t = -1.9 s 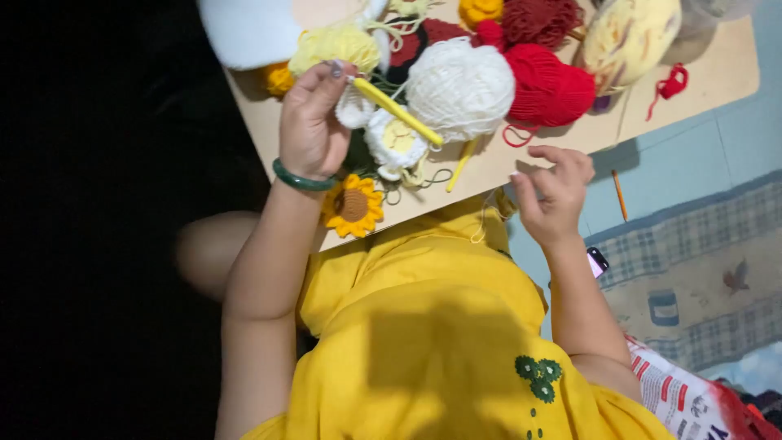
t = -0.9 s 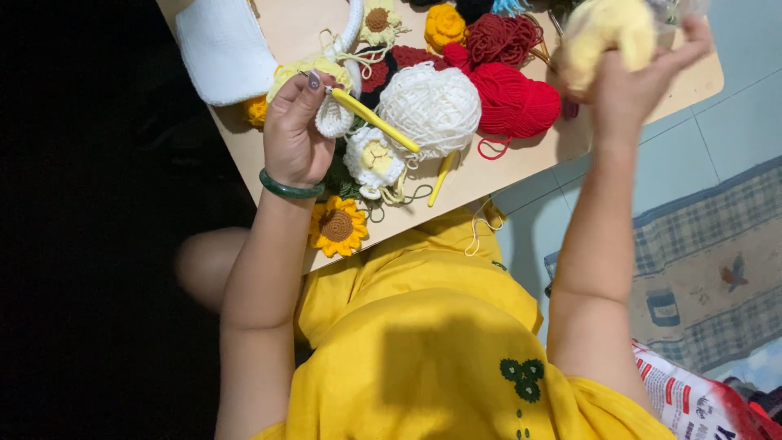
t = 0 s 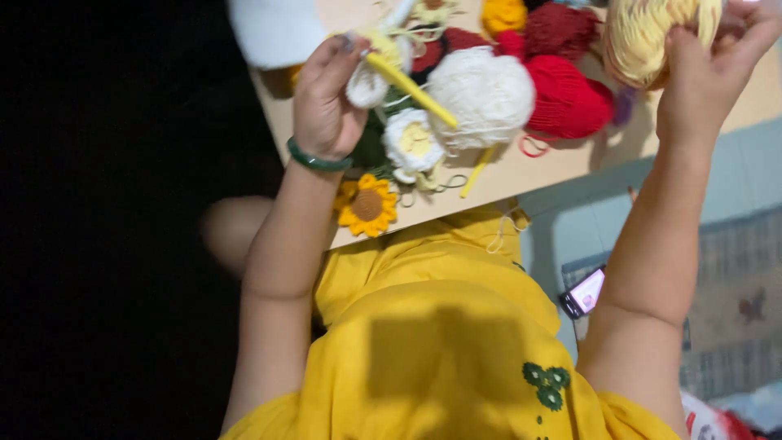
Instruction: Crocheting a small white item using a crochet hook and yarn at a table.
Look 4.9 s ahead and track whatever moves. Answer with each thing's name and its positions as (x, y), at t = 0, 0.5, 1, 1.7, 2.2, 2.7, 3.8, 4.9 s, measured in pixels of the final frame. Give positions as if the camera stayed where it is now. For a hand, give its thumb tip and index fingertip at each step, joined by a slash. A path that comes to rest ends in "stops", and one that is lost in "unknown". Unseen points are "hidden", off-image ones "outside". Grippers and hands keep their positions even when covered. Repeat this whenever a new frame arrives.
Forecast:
yellow-handled crochet hook: (409, 89) (473, 61) (455, 73) (445, 109) (436, 131) (439, 156) (445, 168) (456, 170)
small white crochet piece: (367, 86) (417, 53) (401, 67) (398, 103) (411, 116) (427, 113) (447, 130) (450, 133)
variegated pale yellow yarn ball: (654, 34) (626, 54) stops
left hand: (360, 51)/(360, 41) (406, 16)/(418, 0) (393, 26)/(408, 24) (398, 70)/(407, 65) (413, 90)/(424, 83) (426, 101)/(435, 100) (443, 121)/(450, 116) (446, 126)/(452, 126)
right hand: (686, 35)/(726, 13) (405, 200)/(389, 195) (357, 175)/(349, 155) (489, 171)/(485, 167) (469, 130)/(472, 130) (466, 129)/(464, 127) (467, 136)/(465, 144) (468, 133)/(465, 146)

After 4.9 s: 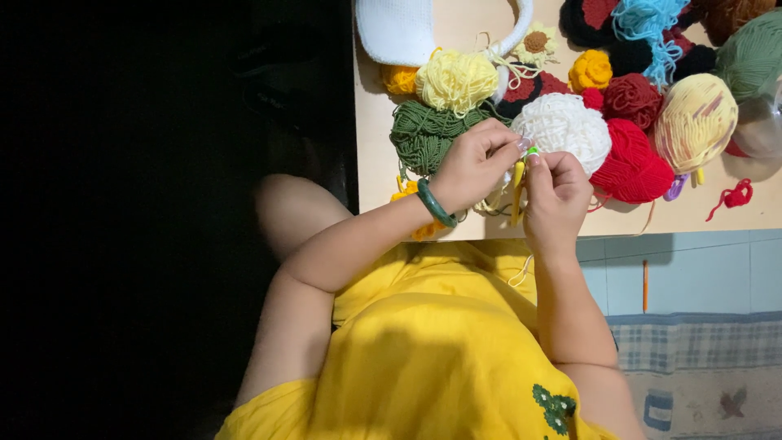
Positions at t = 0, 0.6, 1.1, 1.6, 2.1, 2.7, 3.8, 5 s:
yellow-handled crochet hook: (517, 188) (514, 190) (515, 191) (517, 192) (514, 198) (500, 199) hidden (539, 171)
small white crochet piece: (520, 153) (518, 155) (516, 156) (519, 154) (521, 155) (522, 162) (537, 159) (518, 162)
small green stitch marker: (533, 152) (528, 156) (526, 158) (529, 158) (532, 158) (530, 162) (545, 163) (534, 146)
left hand: (519, 146)/(524, 148) (520, 144)/(525, 147) (520, 142)/(525, 146) (520, 142)/(527, 145) (521, 149)/(525, 147) (520, 153)/(525, 153) (533, 166)/(538, 163) (521, 164)/(534, 128)
right hand: (535, 158)/(529, 169) (533, 160)/(526, 169) (533, 161)/(526, 167) (535, 163)/(530, 171) (536, 162)/(531, 170) (538, 162)/(541, 157) (551, 164)/(548, 168) (535, 178)/(548, 152)

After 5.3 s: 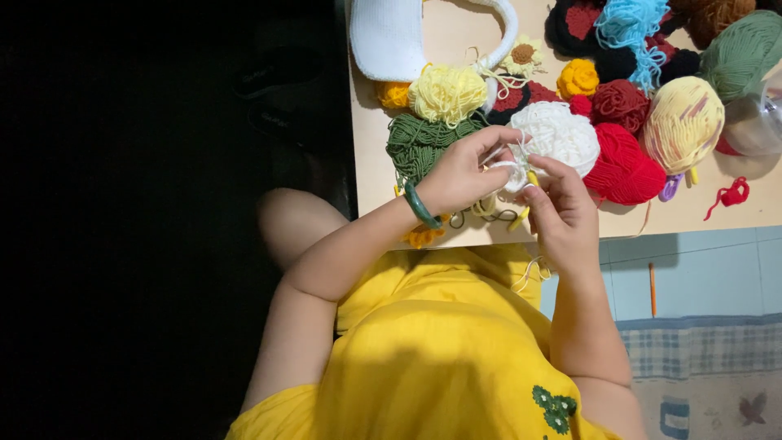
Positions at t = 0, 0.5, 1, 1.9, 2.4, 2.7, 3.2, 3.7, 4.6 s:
yellow-handled crochet hook: (533, 180) (538, 189) (545, 202) (544, 202) (538, 197) (539, 197) (536, 195) (544, 202) (549, 196)
small white crochet piece: (511, 175) (511, 178) (511, 183) (525, 184) (524, 175) (527, 177) (520, 180) (515, 183) (528, 190)
small green stitch marker: (523, 160) (524, 169) hidden hidden (544, 163) (544, 160) (537, 167) (539, 178) (543, 199)
left hand: (508, 171)/(526, 137) (508, 172)/(525, 138) (508, 175)/(529, 145) (521, 178)/(544, 169) (527, 166)/(535, 145) (528, 169)/(534, 147) (517, 180)/(518, 130) (516, 182)/(530, 137) (534, 190)/(544, 150)
right hand: (531, 187)/(540, 156) (543, 194)/(535, 162) (550, 202)/(531, 171) (553, 211)/(534, 178) (543, 200)/(537, 167) (546, 200)/(543, 167) (542, 198)/(543, 173) (557, 218)/(536, 182) (557, 201)/(555, 183)

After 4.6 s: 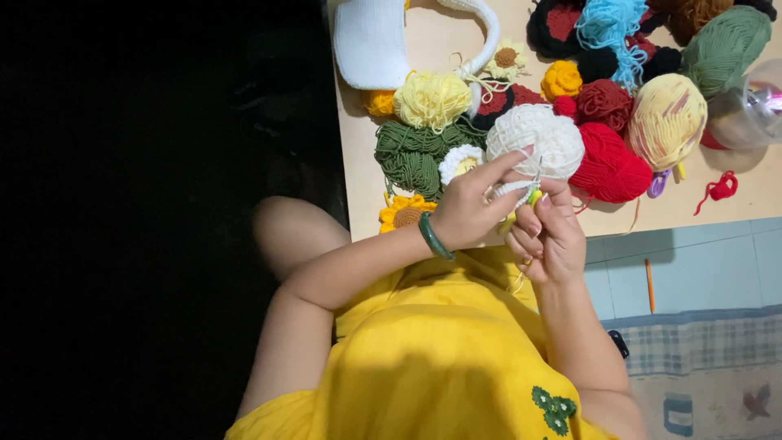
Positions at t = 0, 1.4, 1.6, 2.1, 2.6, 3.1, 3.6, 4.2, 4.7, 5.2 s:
yellow-handled crochet hook: (538, 196) (529, 227) (531, 218) (536, 226) (528, 219) (525, 213) (524, 210) (525, 210) (531, 219) (533, 212)
small white crochet piece: (516, 191) (497, 203) (499, 203) (496, 207) (498, 200) (499, 192) (510, 196) (495, 191) (502, 196) (515, 199)
small green stitch marker: (530, 199) (513, 216) (517, 211) (512, 217) hidden hidden hidden hidden (523, 207) (525, 205)
left hand: (521, 190)/(529, 151) (497, 203)/(521, 170) (503, 203)/(525, 167) (500, 202)/(520, 171) (513, 198)/(533, 192) (512, 190)/(517, 164) (515, 193)/(521, 179) (502, 191)/(512, 158) (506, 195)/(519, 158) (513, 195)/(539, 175)
right hand: (545, 200)/(543, 182) (536, 230)/(527, 196) (536, 222)/(527, 191) (544, 235)/(524, 207) (538, 229)/(520, 206) (532, 218)/(523, 188) (528, 212)/(528, 189) (536, 222)/(520, 194) (537, 219)/(530, 189) (539, 216)/(533, 184)

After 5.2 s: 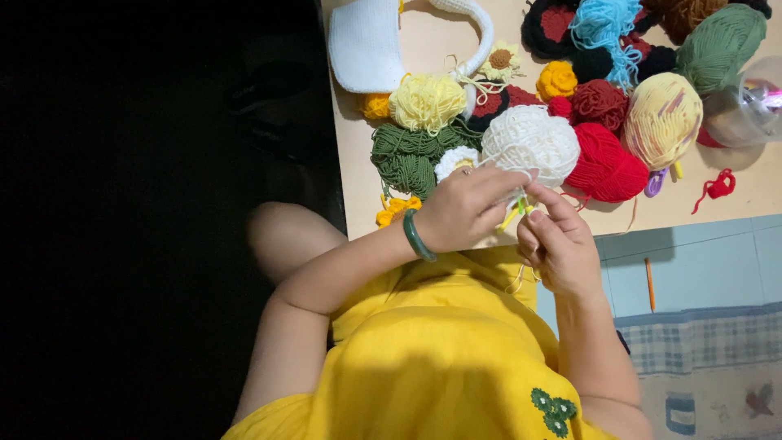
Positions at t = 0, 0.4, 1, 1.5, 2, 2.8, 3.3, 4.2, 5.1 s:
yellow-handled crochet hook: (530, 211) (530, 212) (526, 220) (529, 230) (531, 228) (527, 220) (522, 210) (526, 212) (536, 231)
small white crochet piece: (512, 199) (501, 198) (489, 198) (498, 209) (494, 204) (493, 198) (492, 194) (507, 198) (501, 207)
small green stitch marker: (522, 205) (516, 209) (499, 219) (511, 227) (505, 221) hidden hidden (526, 208) (519, 224)
left hand: (510, 195)/(536, 175) (513, 197)/(515, 157) (501, 198)/(513, 166) (511, 212)/(527, 181) (501, 203)/(520, 176) (514, 198)/(525, 191) (501, 195)/(506, 161) (512, 199)/(519, 165) (514, 214)/(527, 192)
right hand: (536, 215)/(530, 183) (535, 216)/(533, 192) (535, 233)/(523, 214) (536, 234)/(526, 200) (537, 235)/(523, 208) (532, 224)/(525, 195) (530, 221)/(517, 195) (531, 215)/(534, 185) (543, 235)/(532, 204)

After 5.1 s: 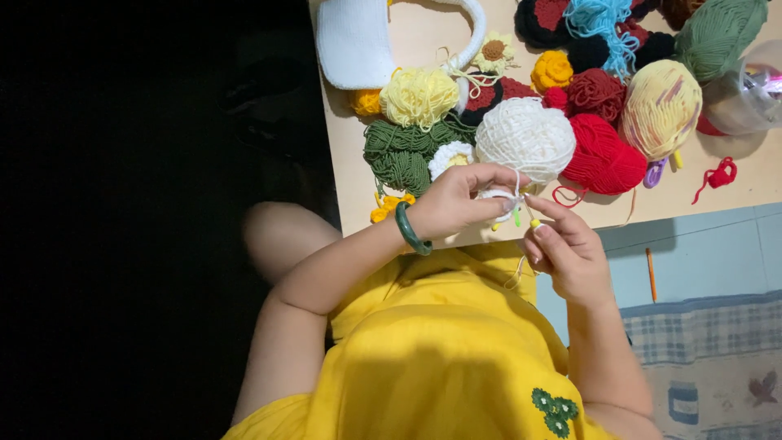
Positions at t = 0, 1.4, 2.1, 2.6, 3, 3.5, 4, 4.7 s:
yellow-handled crochet hook: (535, 225) (526, 215) (521, 209) (528, 211) (529, 206) (534, 226) stops
small white crochet piece: (499, 202) hidden (491, 192) (517, 191) (494, 188) (489, 191) (500, 201) (498, 202)
small green stitch marker: (517, 219) hidden hidden hidden (515, 195) (502, 207) (519, 215) (511, 209)
left hand: (511, 209)/(524, 185) (513, 194)/(523, 187) (499, 191)/(511, 168) (519, 197)/(529, 176) (504, 194)/(511, 159) (499, 199)/(515, 179) (510, 207)/(523, 188) (508, 199)/(521, 185)
right hand: (542, 229)/(530, 198) (532, 221)/(523, 188) (536, 227)/(516, 198) (535, 215)/(529, 184) (531, 214)/(530, 191) (543, 235)/(528, 216) (540, 228)/(528, 198) (541, 236)/(523, 203)

